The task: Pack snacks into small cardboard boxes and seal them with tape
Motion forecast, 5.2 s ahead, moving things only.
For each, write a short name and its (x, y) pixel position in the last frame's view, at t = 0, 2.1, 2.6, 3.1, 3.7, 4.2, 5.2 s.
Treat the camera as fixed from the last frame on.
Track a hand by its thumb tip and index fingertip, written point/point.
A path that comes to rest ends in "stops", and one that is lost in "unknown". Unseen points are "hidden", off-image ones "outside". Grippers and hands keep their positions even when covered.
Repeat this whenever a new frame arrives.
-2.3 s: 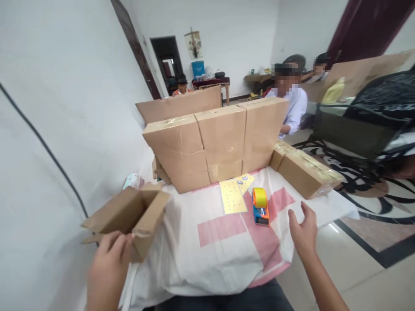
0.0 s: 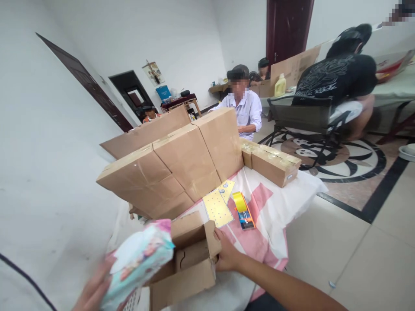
small cardboard box with shiny taped flaps: hidden hidden hidden (185, 257) (183, 257) (185, 253) (185, 247)
white, teal and pink soft packet: hidden (188, 257) (188, 257) (179, 255) (179, 255) hidden hidden
blue and orange tape dispenser with yellow roll: (243, 211) (243, 211) (243, 211) (243, 211) (243, 211) (240, 202) (237, 228)

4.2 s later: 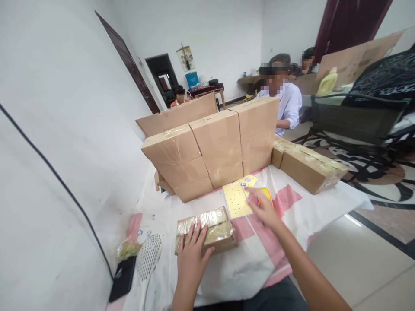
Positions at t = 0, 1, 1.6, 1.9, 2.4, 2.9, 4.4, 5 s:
blue and orange tape dispenser with yellow roll: (265, 199) (256, 222) (253, 236) (252, 237) (257, 230) hidden (248, 232) (254, 228)
strip of clear tape: hidden hidden hidden hidden (276, 293) outside (275, 307) (271, 298)
left hand: (207, 244)/(207, 225) (242, 247)/(239, 235) (267, 259)/(274, 265) (271, 268)/(277, 276) (283, 301)/(286, 304) outside outside outside
right hand: (247, 199)/(244, 190) (255, 210)/(252, 210) (260, 223)/(255, 230) (257, 225)/(253, 229) (267, 214)/(260, 219) unknown

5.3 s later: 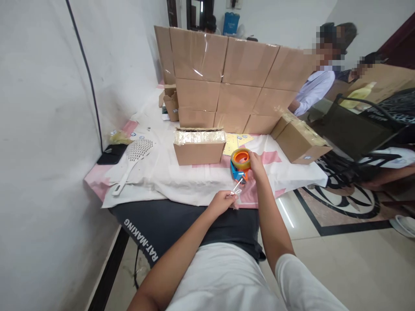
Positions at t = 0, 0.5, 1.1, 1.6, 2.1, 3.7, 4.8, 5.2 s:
blue and orange tape dispenser with yellow roll: (240, 165) (237, 168) (238, 169) (238, 167) (237, 171) (236, 171) (238, 186) (241, 186)
strip of clear tape: (237, 190) (238, 197) (240, 196) (237, 199) (236, 198) (231, 201) (231, 213) (228, 216)
left hand: (241, 197)/(238, 202) (242, 198)/(238, 204) (244, 200)/(240, 205) (243, 199)/(239, 204) (240, 198)/(237, 202) (236, 203)/(233, 209) (230, 208)/(226, 187) (237, 209)/(231, 198)
right hand: (250, 152)/(245, 152) (231, 159)/(236, 151) (242, 159)/(244, 157) (248, 154)/(249, 152) (240, 155)/(246, 155) (236, 155)/(237, 160) (243, 165)/(242, 172) (245, 165)/(244, 170)

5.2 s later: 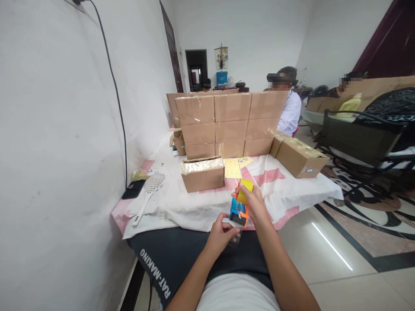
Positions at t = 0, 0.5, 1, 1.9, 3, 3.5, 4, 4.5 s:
blue and orange tape dispenser with yellow roll: (241, 204) (245, 221) (269, 173) stops
strip of clear tape: (235, 237) (230, 238) (217, 225) (199, 214) (186, 171) (190, 175) (194, 176) hidden
left hand: (241, 228)/(236, 219) (235, 230)/(236, 238) (219, 214)/(217, 212) (199, 196)/(201, 196) (188, 162)/(187, 159) (189, 161)/(190, 158) (196, 176)/(193, 162) (192, 169)/(187, 156)
right hand: (238, 183)/(240, 188) (244, 194)/(245, 204) (274, 155)/(271, 163) (200, 221)/(200, 235) (185, 171)/(183, 178) (190, 182)/(189, 194) (204, 176)/(201, 185) (229, 176)/(225, 184)

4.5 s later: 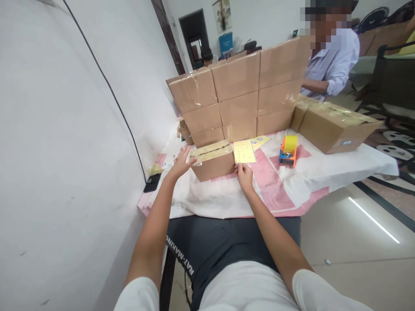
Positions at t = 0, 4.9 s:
left hand: (199, 160)/(193, 147) (179, 135)/(178, 137)

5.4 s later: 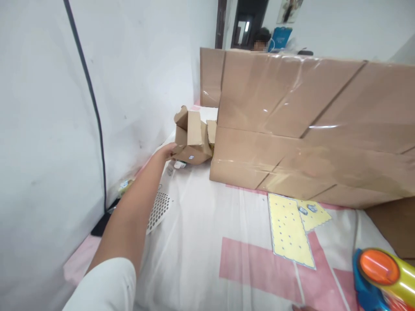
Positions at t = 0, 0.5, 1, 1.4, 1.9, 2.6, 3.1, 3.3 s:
small cardboard box with notched flaps: (190, 156) (182, 197) (226, 255) (229, 247) (230, 248) (232, 250) (226, 240) (228, 242)
green and white snack carton: hidden hidden hidden (178, 251) (168, 237) (222, 245) (231, 231) (226, 234)

